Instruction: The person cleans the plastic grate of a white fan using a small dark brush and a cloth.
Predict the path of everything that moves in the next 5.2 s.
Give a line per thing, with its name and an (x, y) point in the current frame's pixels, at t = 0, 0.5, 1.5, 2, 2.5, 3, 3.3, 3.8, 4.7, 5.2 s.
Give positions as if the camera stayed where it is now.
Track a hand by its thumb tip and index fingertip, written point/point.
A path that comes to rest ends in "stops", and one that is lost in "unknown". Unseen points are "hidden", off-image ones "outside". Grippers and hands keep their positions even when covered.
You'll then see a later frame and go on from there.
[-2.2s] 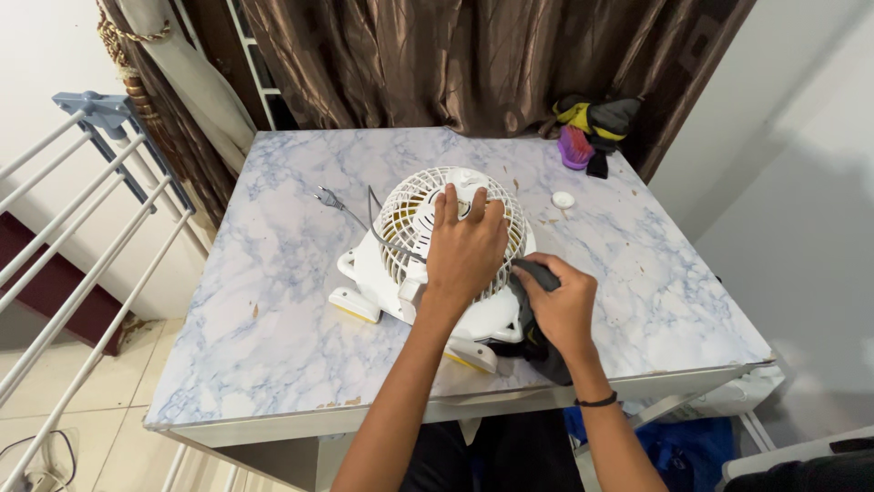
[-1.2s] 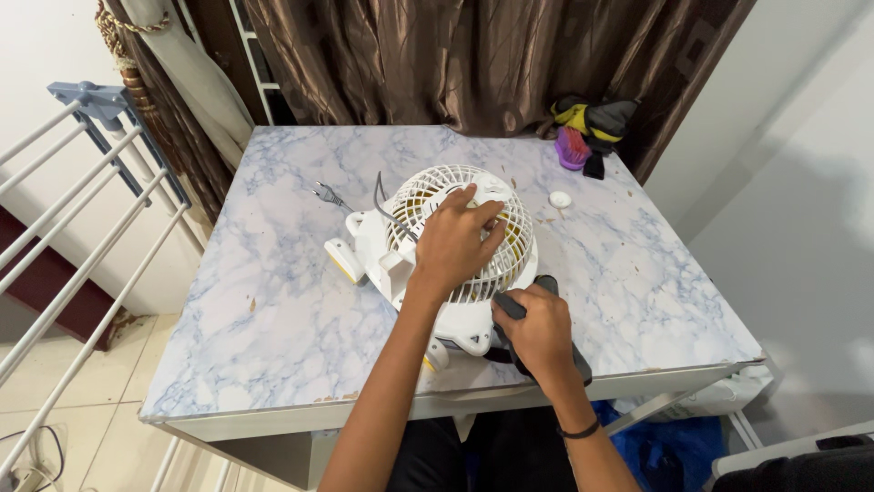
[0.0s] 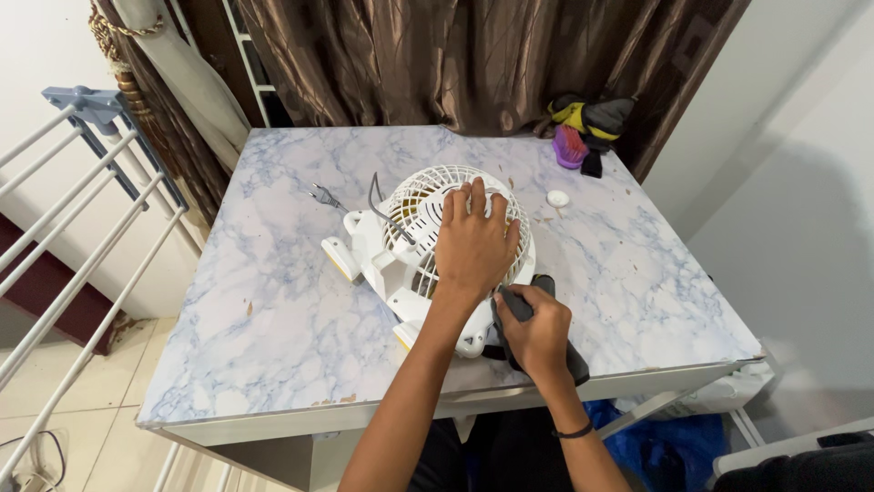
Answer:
small dark brush: (515, 303) (520, 296) (513, 299) (525, 319) (523, 303) (526, 298) (531, 291) (521, 306) (528, 290) (521, 300)
right hand: (498, 296)/(507, 288) (501, 285)/(515, 278) (492, 298)/(506, 290) (510, 314)/(521, 307) (508, 296)/(514, 287) (509, 289)/(516, 279) (517, 282)/(522, 274) (502, 301)/(514, 294) (510, 280)/(522, 273) (502, 293)/(514, 287)

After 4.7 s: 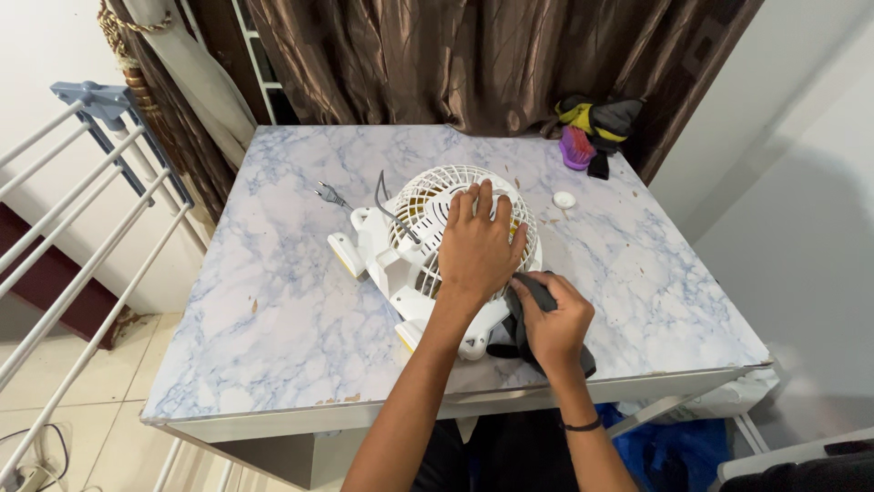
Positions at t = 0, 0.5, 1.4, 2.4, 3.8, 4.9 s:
small dark brush: (534, 291) (527, 301) (532, 299) (531, 301) (526, 307) (533, 301)
right hand: (516, 280)/(528, 274) (507, 294)/(519, 288) (516, 288)/(524, 283) (515, 292)/(527, 288) (508, 301)/(521, 292) (515, 290)/(524, 285)

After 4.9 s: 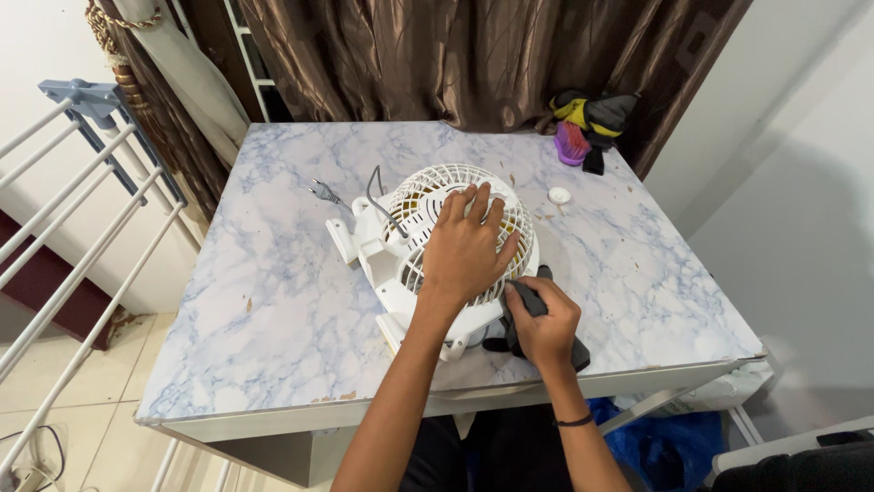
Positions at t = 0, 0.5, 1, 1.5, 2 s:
right hand: (509, 287)/(518, 282) (506, 290)/(516, 287) (504, 295)/(510, 287) (500, 300)/(505, 297) (509, 298)/(519, 290)

